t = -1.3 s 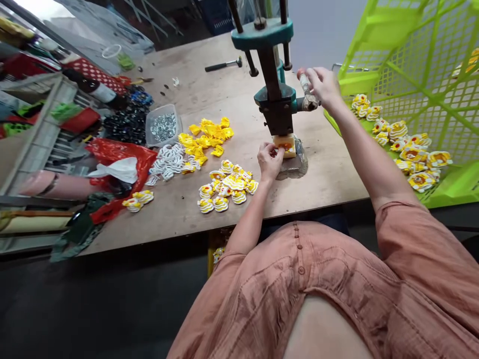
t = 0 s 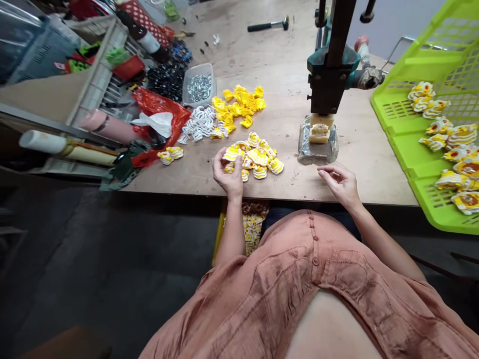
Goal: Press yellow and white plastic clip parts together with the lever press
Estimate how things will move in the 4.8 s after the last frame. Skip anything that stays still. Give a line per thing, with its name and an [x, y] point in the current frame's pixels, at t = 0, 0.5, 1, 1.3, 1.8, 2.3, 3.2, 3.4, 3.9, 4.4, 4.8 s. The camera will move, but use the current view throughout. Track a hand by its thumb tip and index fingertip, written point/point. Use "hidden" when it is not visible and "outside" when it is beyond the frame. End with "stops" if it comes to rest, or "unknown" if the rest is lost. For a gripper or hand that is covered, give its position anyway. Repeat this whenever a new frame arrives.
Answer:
metal press lever with red knob: [364, 55] [364, 55] [364, 55] [364, 55] [364, 55] [364, 55] [360, 120] [359, 135] [396, 114] [379, 75] [370, 54]
yellow and white striped clip: [421, 92] [421, 92] [424, 88] [369, 133] [319, 132] [320, 129] [320, 132] [320, 132] [320, 132] [317, 126] [322, 156]
left hand: [242, 155]/[229, 148] [246, 162]/[224, 148] [282, 161]/[281, 150] [336, 162]/[343, 142] [315, 136]/[313, 127] [317, 130]/[316, 126] [324, 160]/[300, 125] [325, 160]/[302, 127] [323, 155]/[304, 127] [316, 127]/[315, 128] [321, 152]/[320, 154]
right hand: [319, 171]/[317, 171] [441, 93]/[437, 97] [399, 96]/[409, 99] [363, 141]/[370, 127] [318, 138]/[320, 130] [326, 133]/[321, 126] unknown

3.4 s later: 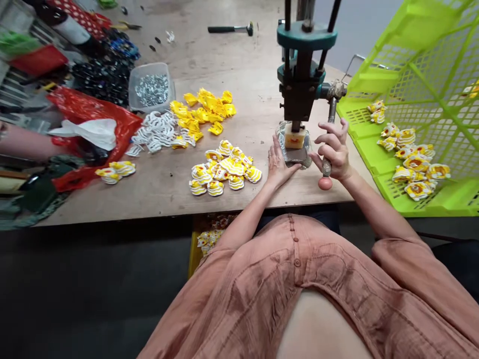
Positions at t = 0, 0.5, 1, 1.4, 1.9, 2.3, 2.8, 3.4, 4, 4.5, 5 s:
metal press lever with red knob: [329, 145] [356, 129] [339, 93] [329, 74] stops
yellow and white striped clip: [294, 141] [294, 141] [290, 135] [297, 165] [297, 187] [294, 190] [291, 187] [289, 193] [242, 180] [264, 154] [264, 165]
left hand: [301, 167]/[275, 137] [298, 162]/[277, 137] [289, 137]/[288, 138] [296, 162]/[295, 163] [298, 184]/[299, 189] [299, 196]/[295, 180] [304, 199]/[292, 175] [300, 205]/[293, 184] [254, 185]/[241, 173] [265, 162]/[264, 150] [270, 165]/[270, 155]
right hand: [303, 159]/[317, 162] [328, 114]/[335, 124] unknown

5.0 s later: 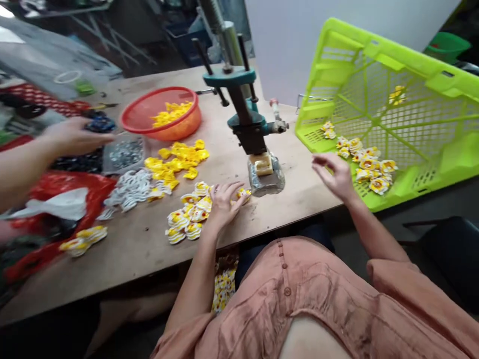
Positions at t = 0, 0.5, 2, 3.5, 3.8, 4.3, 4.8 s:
metal press lever with red knob: [275, 112] [275, 112] [275, 112] hidden [284, 167] [288, 167] [283, 113]
yellow and white striped clip: [329, 134] [328, 131] [266, 165] [266, 168] [266, 168] [266, 168] [262, 165]
left hand: [247, 193]/[246, 185] [250, 205]/[253, 197] [262, 166]/[260, 161] [280, 188]/[249, 163] [281, 187]/[247, 164] [282, 187]/[250, 165] [263, 164]/[260, 163]
right hand: [315, 166]/[312, 158] [327, 136]/[329, 130] [270, 162]/[268, 161] unknown

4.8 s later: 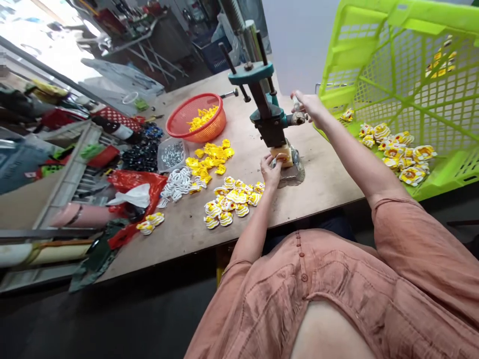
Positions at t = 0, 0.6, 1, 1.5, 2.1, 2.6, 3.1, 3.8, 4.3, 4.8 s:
yellow and white striped clip: [280, 158] [297, 188] [294, 189] [282, 194] [280, 199] [279, 198] [278, 201] [273, 208] [260, 215] [261, 218]
left hand: [281, 158]/[278, 157] [293, 189]/[292, 176] [296, 200]/[290, 182] [290, 201]/[279, 189] [288, 204]/[280, 193] [288, 202]/[280, 190] [287, 206]/[276, 195] [278, 214]/[273, 200] [271, 222]/[261, 209] [269, 226]/[267, 206]
right hand: [296, 81]/[293, 104] [303, 180]/[298, 176] [298, 188]/[297, 184] [287, 192]/[291, 189] [287, 196]/[290, 197] [287, 197]/[291, 198] [283, 198]/[288, 198] [280, 200]/[282, 201] [268, 210]/[266, 208] [273, 222]/[264, 221]

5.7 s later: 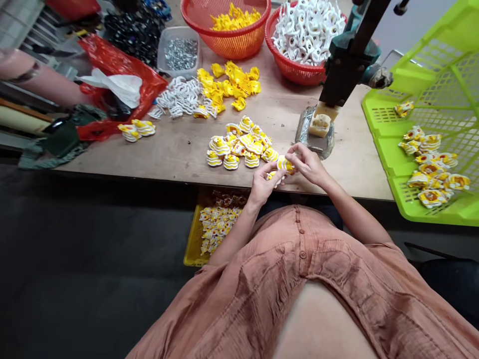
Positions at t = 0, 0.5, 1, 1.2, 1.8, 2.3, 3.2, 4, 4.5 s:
yellow and white striped clip: [285, 164] [288, 165] [291, 167] [293, 168] [305, 166] hidden hidden hidden [305, 170]
yellow and white striped clip: [272, 176] [275, 178] [279, 178] [280, 178] [287, 167] [287, 167] [292, 155] [287, 172] [286, 169]
yellow and white striped clip: [270, 155] [270, 155] [270, 155] [270, 155] hidden hidden hidden hidden [288, 150]
left hand: [288, 171]/[286, 165] [293, 173]/[287, 168] [296, 177]/[289, 161] [298, 178]/[290, 161] [272, 160]/[282, 155] [278, 159]/[286, 148] [287, 142]/[300, 149] [283, 154]/[293, 168] [264, 161]/[258, 154]
right hand: [285, 159]/[287, 158] [293, 165]/[296, 166] [294, 169]/[299, 169] [299, 168]/[303, 170] [304, 165]/[305, 156] [294, 165]/[291, 159] [292, 169]/[285, 158] [295, 171]/[294, 171] [293, 151]/[290, 151]

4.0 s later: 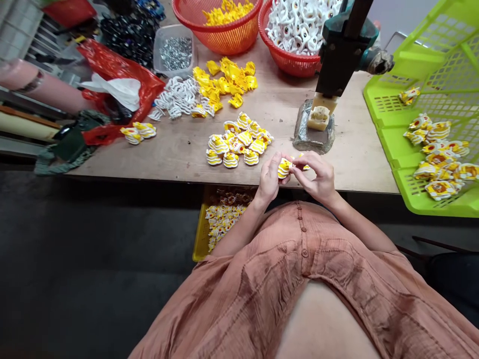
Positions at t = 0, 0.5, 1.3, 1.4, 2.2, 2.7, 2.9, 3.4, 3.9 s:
yellow and white striped clip: hidden [285, 146] [264, 160] [265, 161] [273, 167] [269, 169] stops
yellow and white striped clip: hidden hidden hidden hidden [258, 151] [261, 156] [260, 155] [256, 164] [257, 167]
yellow and white striped clip: hidden hidden [262, 139] [262, 139] [262, 139] [262, 139] [262, 139] [263, 135] [250, 148]
left hand: [279, 149]/[290, 163] [261, 157]/[255, 151] [274, 165]/[265, 150] [274, 164]/[265, 149] [264, 155]/[256, 145] [269, 161]/[258, 144] [270, 162]/[260, 145] [264, 168]/[253, 157] [256, 151]/[253, 137]
right hand: [291, 166]/[291, 166] [289, 146]/[287, 146] [264, 162]/[268, 160] [265, 161]/[269, 161] [267, 165]/[269, 167] [259, 156]/[264, 154] [260, 158]/[266, 159] [265, 142]/[262, 131] [256, 158]/[255, 144]

